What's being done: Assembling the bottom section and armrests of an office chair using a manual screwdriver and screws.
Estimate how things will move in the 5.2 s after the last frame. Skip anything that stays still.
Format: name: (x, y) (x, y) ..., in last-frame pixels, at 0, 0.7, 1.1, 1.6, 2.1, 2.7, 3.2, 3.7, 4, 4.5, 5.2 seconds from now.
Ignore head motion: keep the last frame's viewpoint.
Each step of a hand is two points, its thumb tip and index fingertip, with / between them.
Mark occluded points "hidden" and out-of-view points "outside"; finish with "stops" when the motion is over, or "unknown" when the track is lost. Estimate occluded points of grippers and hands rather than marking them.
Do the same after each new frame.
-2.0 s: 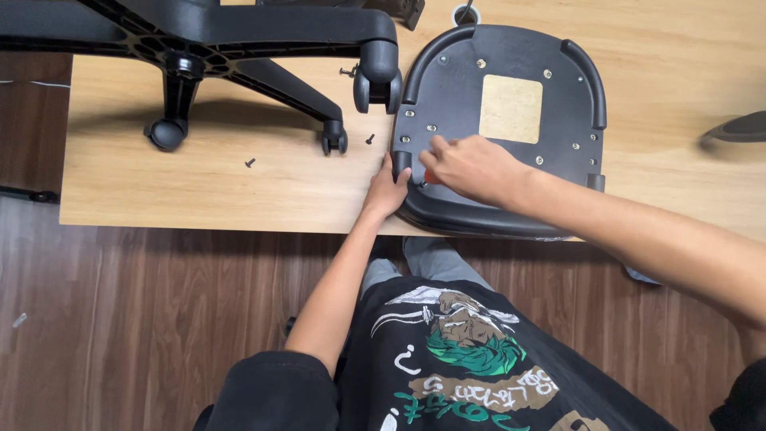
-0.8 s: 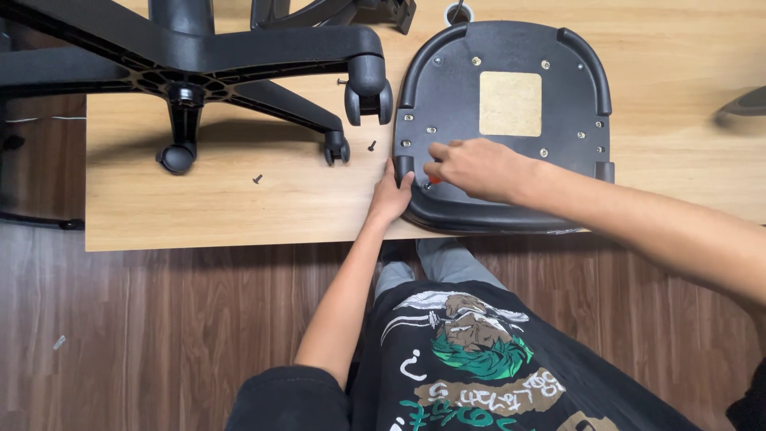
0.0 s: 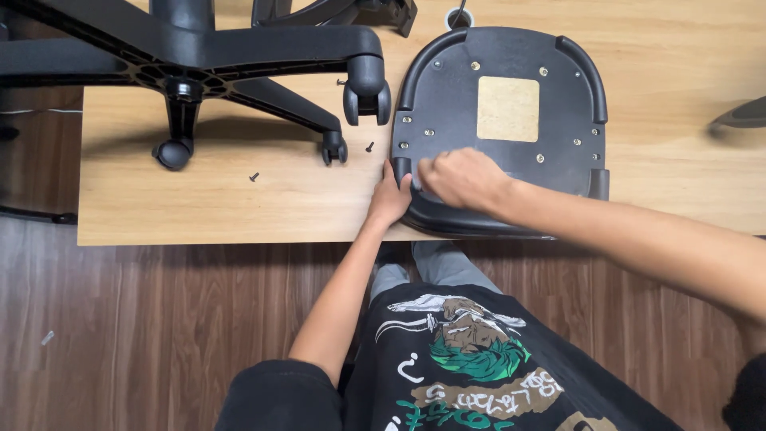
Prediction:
black chair seat: (499, 133) (502, 131) (502, 132) (502, 135) (504, 134) (502, 134) (501, 133) (501, 136) (504, 136) (503, 141) (505, 158)
left hand: (409, 177)/(384, 159) (410, 177)/(385, 159) (411, 178)/(386, 159) (411, 178)/(385, 160) (411, 178)/(385, 159) (412, 177)/(386, 160) (412, 178)/(386, 161) (412, 181)/(385, 162) (411, 182)/(385, 164) (418, 192)/(386, 166) (414, 191)/(386, 172)
right hand: (432, 176)/(441, 171) (425, 180)/(447, 172) (430, 186)/(422, 174) (435, 188)/(426, 168) (424, 181)/(435, 176) (432, 178)/(444, 164) (444, 183)/(444, 178) (430, 185)/(438, 180) (421, 184)/(429, 180) (420, 195)/(424, 191) (449, 190)/(451, 170)

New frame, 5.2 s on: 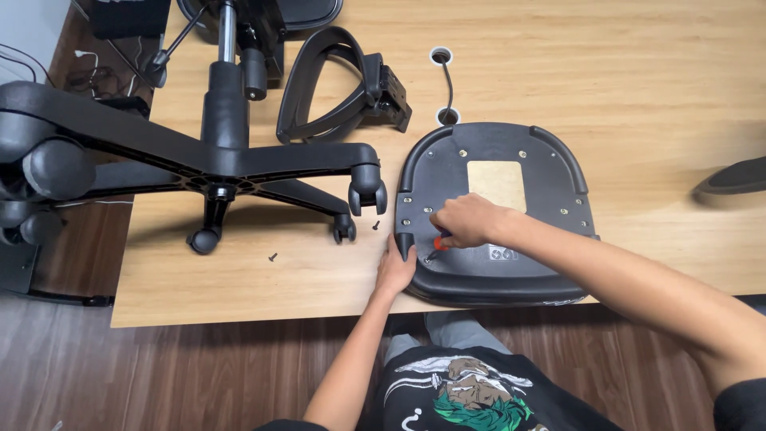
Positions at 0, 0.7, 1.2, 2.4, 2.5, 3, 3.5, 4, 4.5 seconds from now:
black chair seat: (496, 213) (501, 216) (521, 214) (511, 209) (515, 212) (524, 227) (523, 218) (523, 218) (522, 225)
orange and blue screwdriver: (439, 242) (459, 220) (474, 229) (428, 182) (425, 182) (436, 158) (402, 161) (398, 174) (402, 175)
left hand: (414, 248)/(388, 232) (435, 265)/(398, 234) (453, 263)/(418, 236) (423, 200)/(429, 198) (419, 198)/(424, 200) (381, 134)/(372, 132) (382, 117)/(360, 105) (384, 120)/(363, 108) (388, 127)/(358, 120)
right hand: (445, 247)/(445, 229) (467, 221)/(468, 207) (486, 240)/(483, 225) (427, 216)/(415, 214) (422, 215)/(414, 215) (435, 187)/(432, 179) (394, 187)/(411, 195) (391, 199)/(406, 200) (427, 178)/(434, 179)

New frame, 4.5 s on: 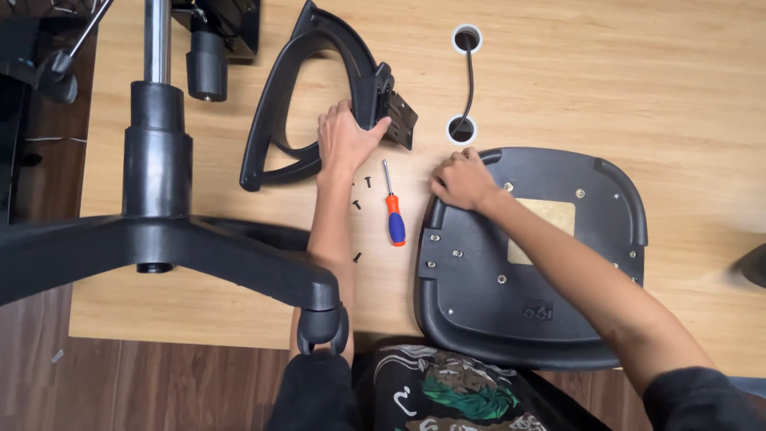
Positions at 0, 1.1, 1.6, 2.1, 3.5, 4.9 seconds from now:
black chair seat: (533, 256) (564, 256) (571, 253) (573, 258) (557, 265) (560, 268)
black loop armrest with bracket: (329, 102) (427, 209) (433, 262) (438, 285) (393, 290) (414, 280)
small black screw: (357, 257) (357, 257) (357, 257) (357, 257) (357, 257) (488, 199)
left hand: (388, 121)/(351, 105) (484, 247)/(456, 213) (491, 276)/(461, 247) (484, 280)/(473, 241) (484, 290)/(480, 256) (474, 278)/(470, 250)
right hand: (432, 184)/(440, 181) (510, 140)/(510, 141) (523, 134)/(523, 136) (518, 146)/(517, 149) (365, 227)/(354, 219) (497, 206)/(487, 193)

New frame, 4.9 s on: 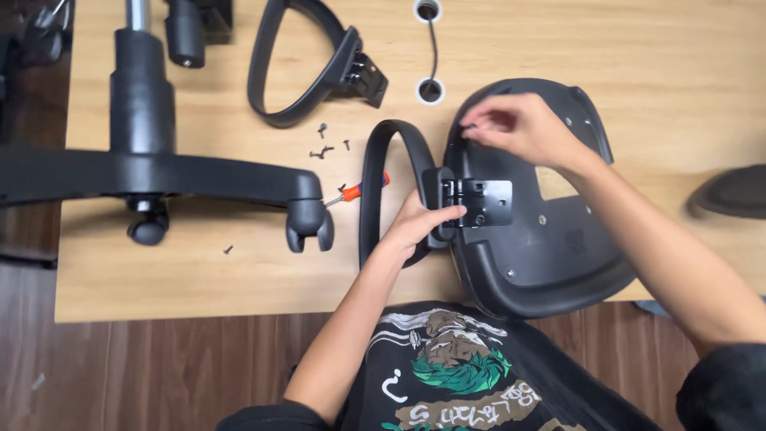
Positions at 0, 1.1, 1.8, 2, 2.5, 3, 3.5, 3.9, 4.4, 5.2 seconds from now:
black chair seat: (541, 199) (553, 188) (551, 186) (552, 185) (546, 183) stops
small black screw: (468, 127) (481, 184) stops
right hand: (476, 133)/(467, 124) (485, 192)/(487, 178) (490, 189)/(489, 180) (489, 188)/(487, 180) (496, 176)/(496, 173) (481, 191)/(491, 181) (487, 192)/(486, 180) (482, 189)/(492, 182) (473, 183)/(495, 192) (481, 190)/(498, 189)

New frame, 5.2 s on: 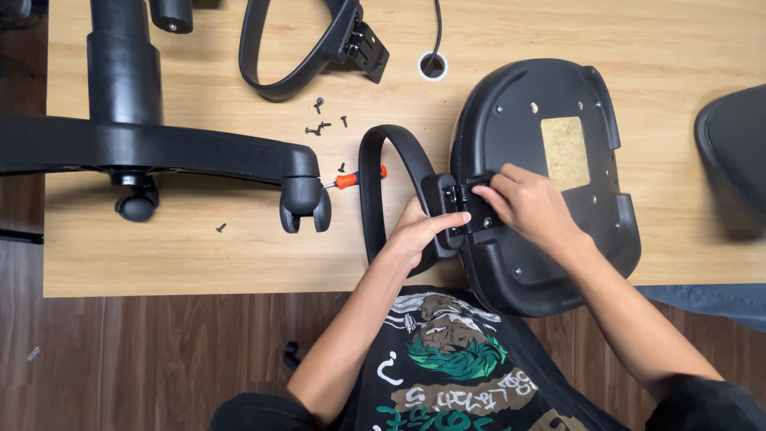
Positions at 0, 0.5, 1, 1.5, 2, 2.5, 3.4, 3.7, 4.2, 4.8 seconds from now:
black chair seat: (547, 187) (545, 186) (541, 189) (544, 183) (540, 182) (525, 188) (551, 185) stops
small black screw: (341, 168) (341, 168) (341, 168) (353, 153) (367, 135) (385, 113) (484, 212) (484, 214) (484, 218) (491, 217)
left hand: (467, 218)/(460, 200) (467, 218)/(462, 201) (465, 217)/(456, 190) (467, 200)/(467, 188) (465, 206)/(463, 194) (459, 215)/(455, 193) (464, 213)/(459, 193) stops
right hand: (481, 192)/(500, 192) (481, 191)/(497, 189) (380, 174)/(390, 167) (350, 166)/(348, 160) (326, 167)/(333, 165) (387, 123)/(380, 119) (494, 226)/(488, 211) (493, 224)/(491, 212) (485, 225)/(496, 219) (495, 220)/(503, 217)

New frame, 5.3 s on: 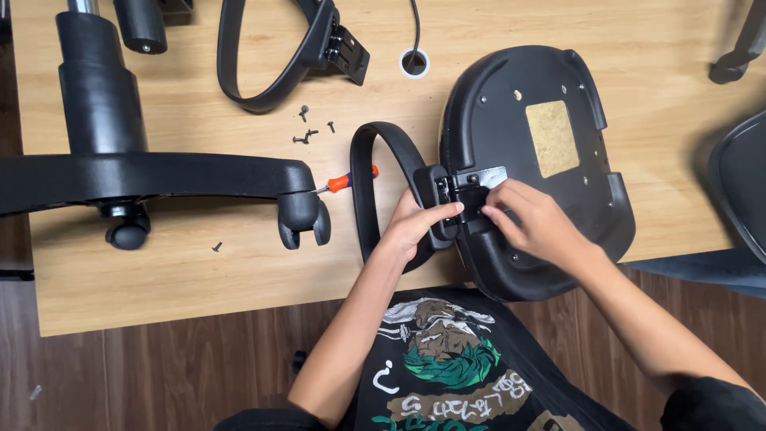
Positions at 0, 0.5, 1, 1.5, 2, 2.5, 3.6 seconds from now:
black chair seat: (537, 172) (526, 174) (509, 177) (517, 173) (529, 168) (536, 168) (536, 171)
black loop armrest with bracket: (399, 196) (392, 195) (383, 198) (385, 196) (390, 190) (395, 192) (396, 193)
small black screw: (332, 126) (332, 126) (332, 126) (326, 89) (488, 122) (501, 181) (499, 182)
right hand: (486, 213)/(494, 207) (404, 138)/(417, 133) (335, 131)/(337, 124) (335, 98)/(329, 95) (498, 125)/(487, 117) (511, 185)/(504, 173) (503, 190)/(503, 178)

